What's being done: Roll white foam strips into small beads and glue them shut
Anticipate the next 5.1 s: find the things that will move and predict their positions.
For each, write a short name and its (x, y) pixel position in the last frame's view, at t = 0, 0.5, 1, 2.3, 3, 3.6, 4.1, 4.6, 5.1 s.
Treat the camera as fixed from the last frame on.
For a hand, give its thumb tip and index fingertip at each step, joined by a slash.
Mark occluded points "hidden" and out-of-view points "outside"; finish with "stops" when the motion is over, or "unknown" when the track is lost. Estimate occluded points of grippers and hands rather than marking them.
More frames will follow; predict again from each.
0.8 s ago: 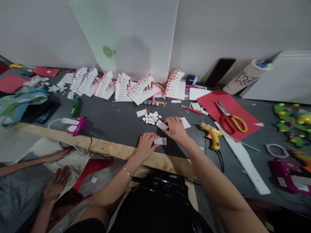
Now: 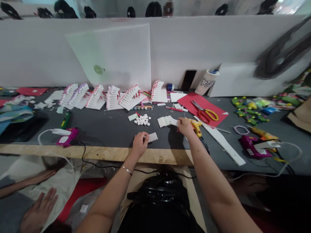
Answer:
yellow hot glue gun: (196, 126) (196, 126) (196, 126) (207, 118) (178, 131) (176, 133) (186, 121) (185, 121) (184, 123)
white foam rectangle: (153, 137) (154, 142) (152, 141) (163, 146) stops
white foam strip: (174, 122) (164, 129) (146, 133) (160, 120) (160, 122) (163, 124) (171, 127) (160, 132) (160, 132)
left hand: (148, 135)/(149, 138) (153, 132)/(153, 127) (145, 137)/(142, 131) (158, 124)/(157, 117) (159, 126)/(158, 119) (160, 125)/(161, 119) (167, 129)/(167, 122) (149, 118)/(151, 117) (116, 109)/(105, 104)
right hand: (176, 121)/(174, 120) (168, 130)/(164, 127) (157, 143)/(156, 136) (194, 125)/(196, 123) (173, 134)/(172, 136) (169, 135)/(174, 138) (175, 125)/(180, 125) (174, 126)/(178, 126) (173, 128)/(175, 128)

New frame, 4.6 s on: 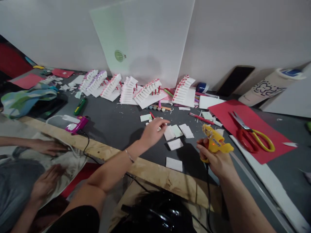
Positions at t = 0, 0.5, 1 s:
left hand: (164, 126)/(167, 124) (128, 103)/(118, 95) (125, 99)/(112, 89)

